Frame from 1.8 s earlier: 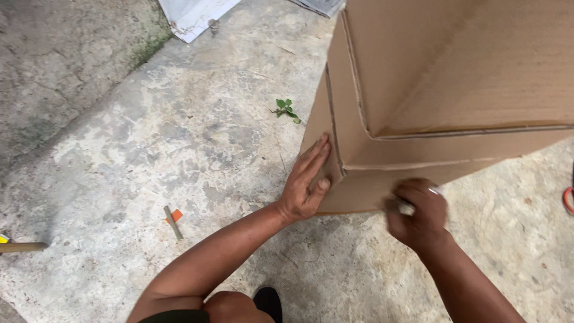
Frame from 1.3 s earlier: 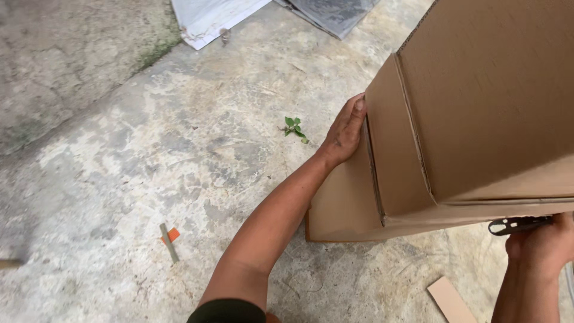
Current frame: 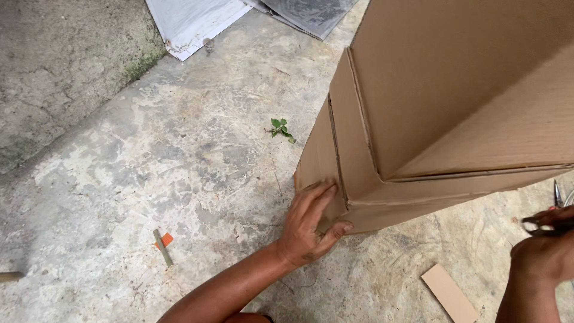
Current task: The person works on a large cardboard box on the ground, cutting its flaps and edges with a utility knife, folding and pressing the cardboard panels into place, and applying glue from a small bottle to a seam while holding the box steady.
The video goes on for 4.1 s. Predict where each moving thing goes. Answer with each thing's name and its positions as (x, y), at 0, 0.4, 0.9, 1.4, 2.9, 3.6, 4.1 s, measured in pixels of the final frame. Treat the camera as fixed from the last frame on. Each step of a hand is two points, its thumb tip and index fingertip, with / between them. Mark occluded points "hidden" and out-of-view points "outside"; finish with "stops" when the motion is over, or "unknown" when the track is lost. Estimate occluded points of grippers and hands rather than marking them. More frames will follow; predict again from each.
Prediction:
tall cardboard box: (439, 126) (506, 171) stops
utility knife: (545, 225) (406, 236) (399, 227) (395, 228) (363, 222) (353, 224) (365, 287)
small cardboard sliver: hidden (365, 221) (365, 223) (360, 223) (356, 220) (354, 215) (362, 277)
left hand: (350, 230)/(333, 186) (367, 232)/(356, 223) (365, 232)/(358, 231) (360, 231)/(356, 229) (350, 225)/(349, 220) (350, 222)/(346, 216) (343, 239)/(345, 225)
right hand: outside/(563, 211) (406, 248)/(405, 232) (402, 242)/(415, 233) (401, 245)/(414, 235) (383, 255)/(386, 246) (369, 258)/(371, 248) (377, 298)/(374, 292)

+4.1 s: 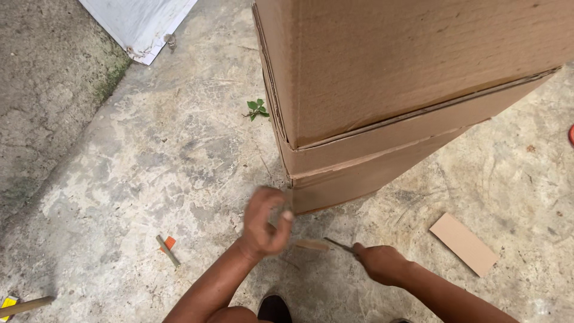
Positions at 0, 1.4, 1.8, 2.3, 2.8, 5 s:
tall cardboard box: (381, 94) (424, 7) outside outside outside (380, 135)
utility knife: (348, 249) hidden hidden hidden hidden (504, 275)
left hand: (287, 209)/(288, 195) (273, 154)/(250, 84) (285, 159)/(237, 85) (259, 167)/(194, 88) (256, 172)/(219, 86) (319, 189)/(297, 161)
right hand: (361, 258)/(359, 253) outside/(521, 24) outside (572, 53)/(524, 26) outside/(520, 39) (526, 289)/(534, 268)

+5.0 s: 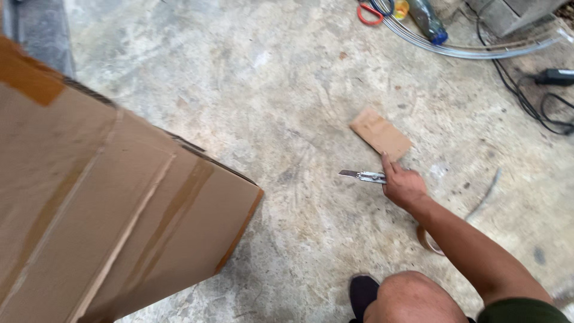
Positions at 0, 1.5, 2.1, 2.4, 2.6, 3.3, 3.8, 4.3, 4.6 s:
tall cardboard box: (103, 211) outside outside outside outside outside outside outside outside
utility knife: (368, 177) (131, 117) (128, 190) (143, 149) (108, 62) (116, 94) (117, 143) (132, 147) (302, 116)
left hand: outside/(43, 305) outside outside outside outside outside outside outside (103, 280)/(109, 291)
right hand: (386, 175)/(381, 153) (115, 132)/(102, 119) (89, 209)/(88, 168) (111, 161)/(111, 125) (86, 79)/(78, 54) (84, 94)/(79, 104) (91, 155)/(86, 154) (128, 165)/(121, 158) (301, 125)/(312, 117)

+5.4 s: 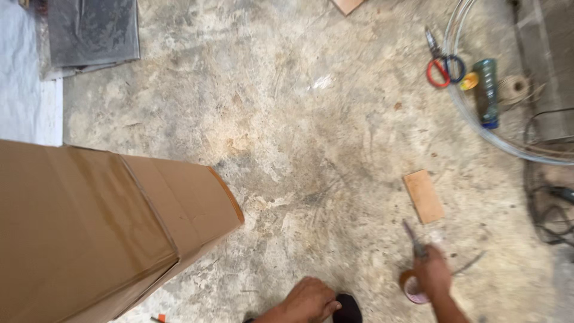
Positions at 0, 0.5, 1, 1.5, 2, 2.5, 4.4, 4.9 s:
utility knife: (416, 244) (469, 297) (446, 34) outside outside outside hidden (260, 38)
wide printed cardboard strip: (344, 5) (344, 5) (344, 5) (344, 5) (344, 5) (344, 5) outside (242, 76)
narrow cardboard strip: outside outside outside outside outside outside (326, 229) (326, 229)
left hand: (335, 307)/(328, 298) (335, 283)/(327, 245) (286, 112)/(278, 119) (271, 20)/(262, 32) outside/(300, 3) (288, 27)/(278, 38) (317, 196)/(310, 204) (249, 92)/(242, 108)
right hand: (409, 248)/(424, 237) (453, 296)/(446, 268) (426, 36)/(431, 42) outside outside outside outside (268, 48)/(262, 47)

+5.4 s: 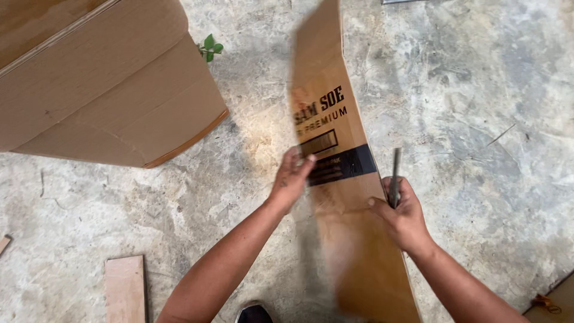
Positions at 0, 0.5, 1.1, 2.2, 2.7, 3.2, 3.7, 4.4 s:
utility knife: (395, 184) (369, 152) (285, 73) (280, 60) (279, 56) (280, 51) (287, 74) (300, 117)
wide printed cardboard strip: (341, 161) (311, 177) (307, 169) stops
left hand: (313, 158)/(295, 147) (284, 190)/(279, 193) (282, 152)/(281, 112) (282, 153)/(281, 114) (283, 151)/(281, 113) (283, 148)/(282, 111) (284, 150)/(282, 111) (283, 154)/(282, 111)
right hand: (372, 202)/(379, 187) (365, 170)/(378, 159) (289, 97)/(291, 65) (285, 83)/(284, 56) (287, 80)/(285, 54) (286, 75)/(285, 49) (296, 103)/(294, 75) (314, 148)/(307, 120)

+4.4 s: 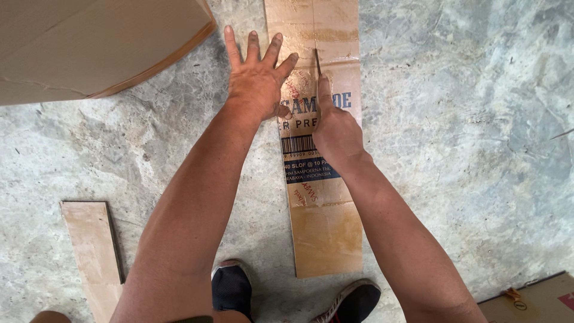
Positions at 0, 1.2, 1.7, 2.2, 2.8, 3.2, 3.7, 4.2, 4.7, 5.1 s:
utility knife: (320, 72) (327, 197) (327, 238) (326, 276) (320, 309) (443, 170) (469, 214) outside hidden hidden
wide printed cardboard strip: (309, 126) (309, 126) (309, 126) (309, 126) (303, 141) (340, 166) (343, 181) outside outside outside
right hand: (329, 122)/(329, 77) (331, 236)/(334, 204) (330, 274)/(331, 243) outside/(331, 282) outside/(326, 314) (418, 193)/(423, 185) (426, 211)/(440, 209) outside unknown

